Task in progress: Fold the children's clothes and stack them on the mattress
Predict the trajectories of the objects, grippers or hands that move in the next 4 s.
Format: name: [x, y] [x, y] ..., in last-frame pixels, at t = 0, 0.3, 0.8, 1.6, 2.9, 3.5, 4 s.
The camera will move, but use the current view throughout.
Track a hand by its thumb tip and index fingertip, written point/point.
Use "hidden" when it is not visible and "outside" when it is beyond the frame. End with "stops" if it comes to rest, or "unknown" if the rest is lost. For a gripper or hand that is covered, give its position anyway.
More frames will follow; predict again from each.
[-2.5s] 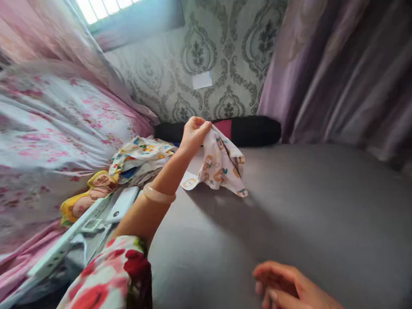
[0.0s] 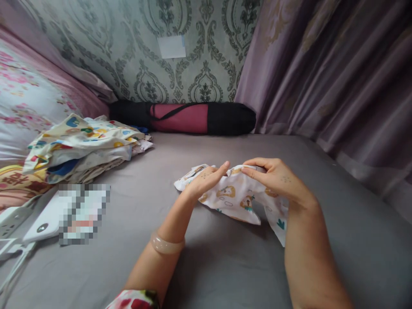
white lion-print child's long-sleeve shirt: [237, 194] [237, 194] [231, 196] [232, 192] [236, 183] [230, 173] [234, 185]
left hand: [231, 165]/[229, 182] [234, 172]/[231, 175] [232, 170]/[234, 175] [202, 175]/[201, 172] [194, 147]/[187, 139] [183, 102]/[181, 103] [188, 120]/[184, 121]
right hand: [242, 168]/[240, 171] [244, 170]/[243, 174] [233, 176]/[229, 172] [240, 175]/[238, 173] [292, 143]/[266, 141] [277, 113]/[275, 110] [276, 125]/[273, 125]

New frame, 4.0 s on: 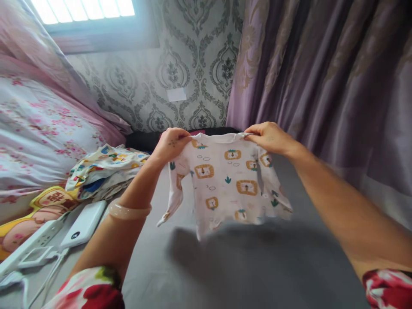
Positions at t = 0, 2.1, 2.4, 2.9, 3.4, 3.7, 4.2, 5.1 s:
white lion-print child's long-sleeve shirt: [225, 180] [233, 242] [223, 244] [222, 222] [220, 203] [220, 202] [220, 203] [220, 199]
left hand: [193, 141]/[190, 142] [188, 167]/[186, 171] [199, 187]/[198, 190] [201, 178]/[199, 180] [202, 169]/[200, 171] [201, 167]/[200, 169] [212, 177]/[209, 171] [213, 177]/[210, 172]
right hand: [244, 140]/[245, 141] [262, 170]/[260, 173] [241, 190]/[243, 191] [235, 182]/[238, 182] [232, 171]/[234, 172] [233, 167]/[234, 168] [219, 178]/[222, 172] [268, 195]/[273, 197]

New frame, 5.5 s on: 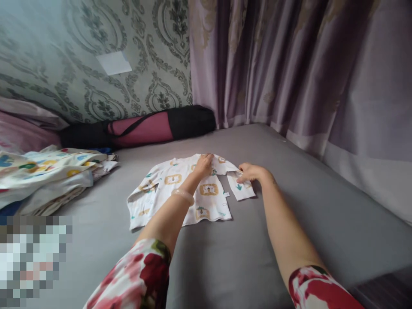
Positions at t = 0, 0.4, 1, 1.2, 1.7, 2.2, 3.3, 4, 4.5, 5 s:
left hand: [210, 163]/[215, 158] [213, 163]/[216, 159] [215, 164]/[216, 158] [215, 164]/[218, 157] [217, 165]/[219, 158] [217, 169]/[218, 159] [218, 166]/[219, 159] [154, 175]/[156, 171] [141, 193]/[133, 197] [135, 192]/[134, 191]
right hand: [236, 185]/[237, 178] [264, 166]/[253, 165] [258, 162]/[265, 162] [258, 158]/[261, 157] [267, 160]/[269, 161] [211, 158]/[210, 155] [249, 159]/[253, 154] [192, 168]/[197, 158] [190, 168]/[195, 160] [162, 172]/[160, 168]

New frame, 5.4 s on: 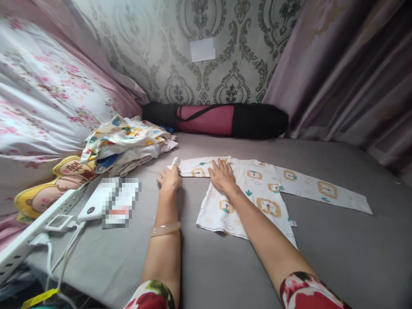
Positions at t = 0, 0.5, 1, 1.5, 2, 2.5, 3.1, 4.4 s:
left hand: [176, 174]/[180, 169] [175, 166]/[168, 169] unknown
right hand: [210, 169]/[213, 161] [210, 169]/[213, 161] [210, 169]/[213, 161] [212, 169]/[214, 161] [214, 169]/[215, 161] [214, 169]/[215, 161] [218, 166]/[217, 160] [288, 259]/[276, 242]

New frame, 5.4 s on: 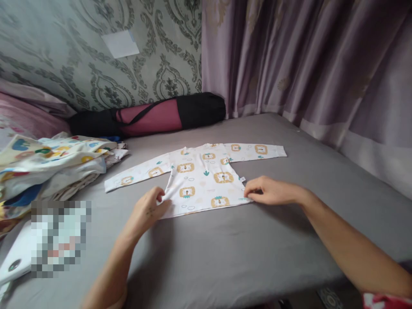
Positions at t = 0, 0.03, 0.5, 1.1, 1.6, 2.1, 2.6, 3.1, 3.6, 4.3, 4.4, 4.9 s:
left hand: [172, 200]/[168, 199] [178, 199]/[174, 197] [255, 203]/[249, 198] [248, 196]/[253, 200] [253, 211]/[265, 210] [228, 187]/[235, 186] [161, 175]/[161, 169] [160, 166]/[163, 165] [167, 165]/[162, 161] [163, 170]/[165, 161] [164, 169]/[165, 161] [169, 173]/[163, 165]
right hand: [250, 193]/[244, 199] [248, 188]/[242, 193] [235, 159]/[229, 159] [239, 154]/[233, 158] [211, 168]/[211, 158] [218, 164]/[221, 154] [203, 164]/[201, 156] [173, 177]/[175, 165] [170, 180]/[174, 167] [170, 182]/[170, 169] [169, 185]/[168, 172] [166, 202]/[166, 184]

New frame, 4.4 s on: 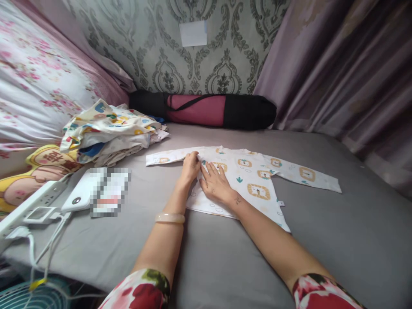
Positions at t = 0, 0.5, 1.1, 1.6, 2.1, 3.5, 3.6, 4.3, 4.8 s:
left hand: [198, 163]/[201, 155] [203, 168]/[198, 158] [204, 165]/[207, 158] [222, 175]/[217, 165] [219, 193]/[217, 177] [241, 217]/[240, 196] [240, 217]/[243, 200] [237, 219]/[246, 208] [231, 211]/[232, 195]
right hand: [201, 180]/[201, 166] [197, 195]/[198, 178] [205, 224]/[191, 225] [243, 172]/[245, 162] [250, 206]/[246, 188] [234, 178]/[235, 166] [234, 167]/[239, 158] [237, 154]/[241, 147] [250, 163]/[256, 157]

